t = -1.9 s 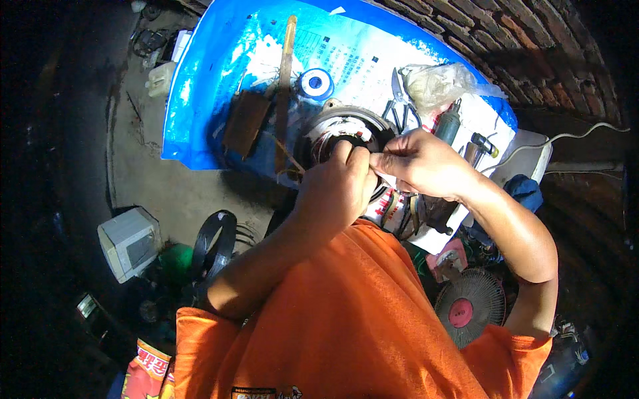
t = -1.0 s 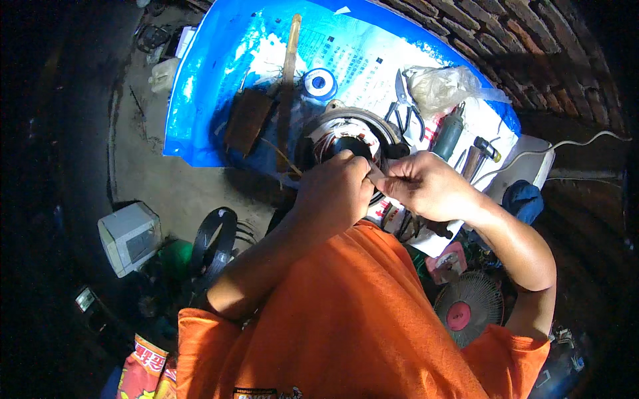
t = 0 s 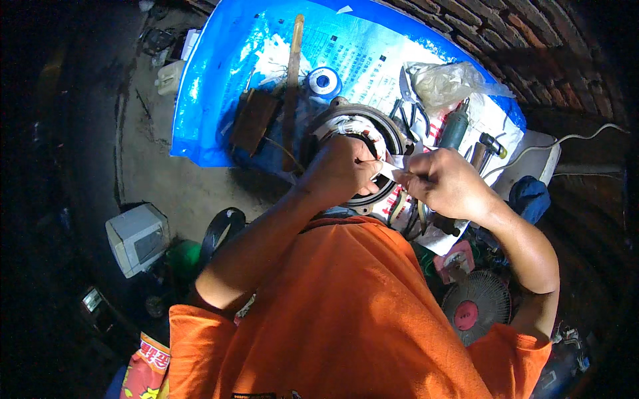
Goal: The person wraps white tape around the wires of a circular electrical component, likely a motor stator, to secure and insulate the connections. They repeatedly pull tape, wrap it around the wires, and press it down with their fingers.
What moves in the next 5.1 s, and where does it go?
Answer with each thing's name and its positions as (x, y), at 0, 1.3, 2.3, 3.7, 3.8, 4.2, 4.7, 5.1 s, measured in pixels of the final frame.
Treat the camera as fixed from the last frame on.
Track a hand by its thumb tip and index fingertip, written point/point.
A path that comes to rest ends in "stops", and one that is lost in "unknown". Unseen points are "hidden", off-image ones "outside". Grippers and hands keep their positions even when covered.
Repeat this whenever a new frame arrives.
white binding tape strip: (387, 170) (360, 212) (363, 261) (403, 199) (406, 200) (405, 181) (412, 183) (411, 188)
left hand: (379, 165)/(374, 177) (379, 149)/(361, 140) (392, 186)/(377, 177) (399, 289)/(411, 266) (394, 284)/(406, 258) (383, 267)/(392, 234) (343, 237)/(344, 222) (343, 234)/(345, 225)
right hand: (403, 178)/(414, 186) (317, 318)/(334, 311) (354, 330)/(351, 322) (442, 239)/(441, 194) (420, 275)/(413, 246) (437, 232)/(435, 224) (437, 185)/(446, 184) (438, 187)/(439, 184)

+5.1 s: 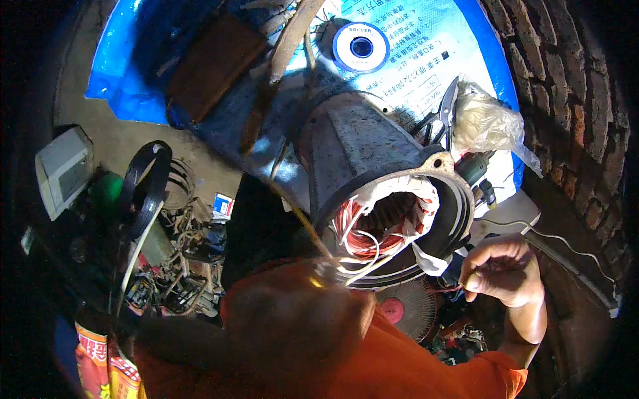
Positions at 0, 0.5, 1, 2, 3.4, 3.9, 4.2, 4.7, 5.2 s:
white binding tape strip: (434, 261) (484, 228) (442, 259) (477, 239) (399, 212) (396, 191) (396, 201) (393, 242) (436, 314)
left hand: (342, 305)/(343, 288) (395, 317)/(378, 325) (391, 352)/(390, 339) (284, 329)/(286, 313) (395, 190)/(392, 182) (391, 207)/(391, 201) (387, 201)/(389, 184) (380, 196)/(373, 185) (378, 187)/(368, 174)
right hand: (469, 281)/(469, 273) (460, 339)/(457, 333) (469, 268)/(473, 265) (431, 288)/(431, 274) (395, 225)/(388, 226) (402, 195)/(392, 189) (405, 208)/(397, 198) (404, 255)/(385, 267) (442, 342)/(431, 338)

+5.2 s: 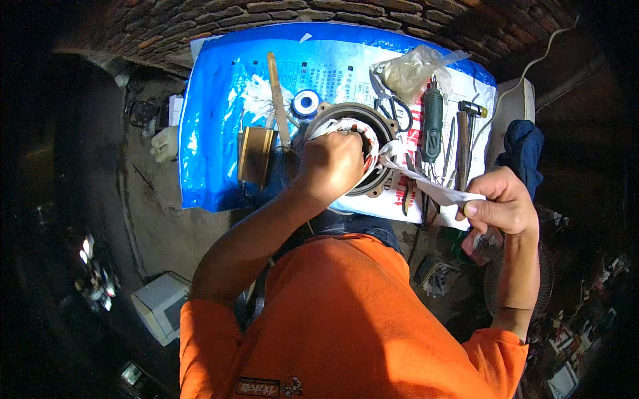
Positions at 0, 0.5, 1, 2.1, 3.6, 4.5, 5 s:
white binding tape strip: (429, 188) (426, 185) (431, 195) (414, 162) (392, 163) (395, 165) (396, 147)
left hand: (358, 153)/(350, 151) (357, 155)/(352, 154) (352, 157)/(349, 157) (360, 156)/(357, 155) (348, 171)/(353, 168) (342, 176)/(343, 167) (329, 164)/(332, 157)
right hand: (463, 212)/(459, 220) (455, 213)/(453, 224) (477, 219)/(480, 235) (432, 187)/(426, 172) (398, 189)/(394, 174) (393, 195)/(395, 181) (400, 192)/(397, 173)

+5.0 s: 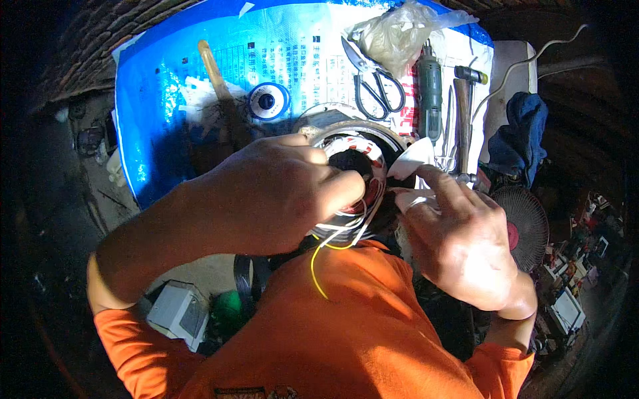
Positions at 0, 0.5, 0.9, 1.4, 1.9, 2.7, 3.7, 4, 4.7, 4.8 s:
white binding tape strip: (411, 170) (414, 212) (435, 219) (412, 153) (423, 199) (475, 259) (490, 246) (478, 238) (466, 241) (463, 241)
left hand: (326, 209)/(327, 197) (182, 112)/(194, 109) outside (375, 179)/(374, 161) (352, 164)/(344, 160) (350, 175)/(342, 171) (339, 163)/(333, 158) (342, 165)/(329, 159) (350, 166)/(329, 168) (346, 166)/(328, 164)
right hand: (421, 227)/(416, 204) (443, 253)/(454, 246) (431, 212)/(409, 179) (421, 201)/(429, 198) (479, 245)/(457, 248) (531, 306)/(511, 308) (553, 291)/(535, 297) (556, 285)/(539, 291) (543, 292)/(525, 292) (542, 296)/(525, 294)

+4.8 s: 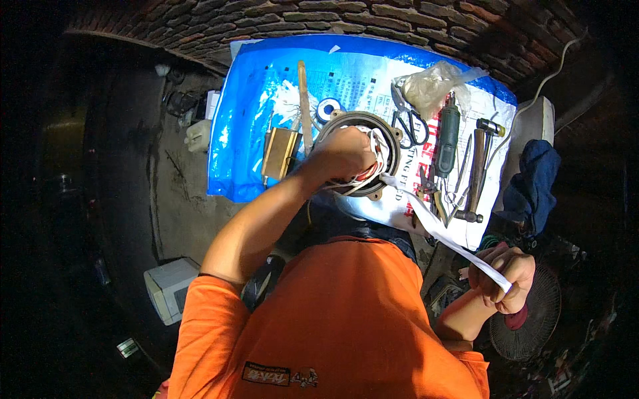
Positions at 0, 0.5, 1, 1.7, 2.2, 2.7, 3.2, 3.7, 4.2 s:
white binding tape strip: (437, 227) (434, 222) (438, 211) (434, 210) (399, 198) (389, 186) (385, 182) (393, 187) (338, 221)
left hand: (368, 164)/(357, 161) (354, 141)/(347, 147) (370, 158)/(359, 149) (366, 175)/(363, 170) (375, 182)/(373, 180) (375, 181)/(373, 178) (368, 180)/(377, 172) (371, 184)/(372, 183) (375, 176)/(382, 169)
right hand: (514, 292)/(496, 296) (508, 291)/(487, 295) (523, 276)/(509, 280) (504, 261)/(496, 271) (380, 164)/(392, 174) (381, 175)/(390, 183) (383, 184)/(396, 200) (391, 200)/(411, 172) (323, 243)/(334, 250)

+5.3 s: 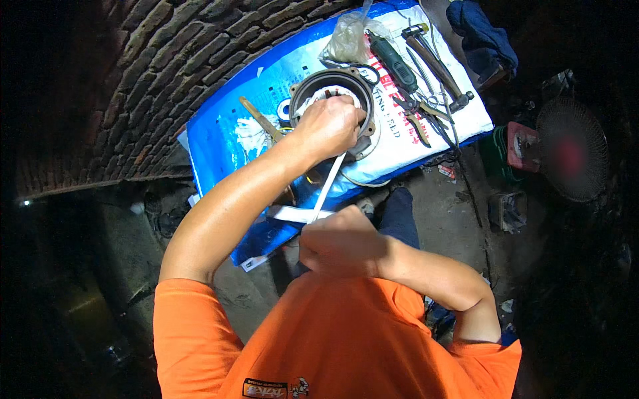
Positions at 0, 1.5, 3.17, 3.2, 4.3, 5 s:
white binding tape strip: (324, 195) (324, 194) (379, 209) (380, 207) (392, 126) (392, 138)
left hand: (351, 127)/(358, 120) (353, 121)/(343, 111) (381, 202)/(392, 203) (385, 197)/(397, 199) (430, 173)/(421, 165) (365, 174)/(359, 157)
right hand: (310, 255)/(317, 253) (315, 268)/(320, 264) (393, 278)/(401, 278) (394, 278)/(403, 274) (431, 147)/(406, 128) (409, 113)/(417, 112)

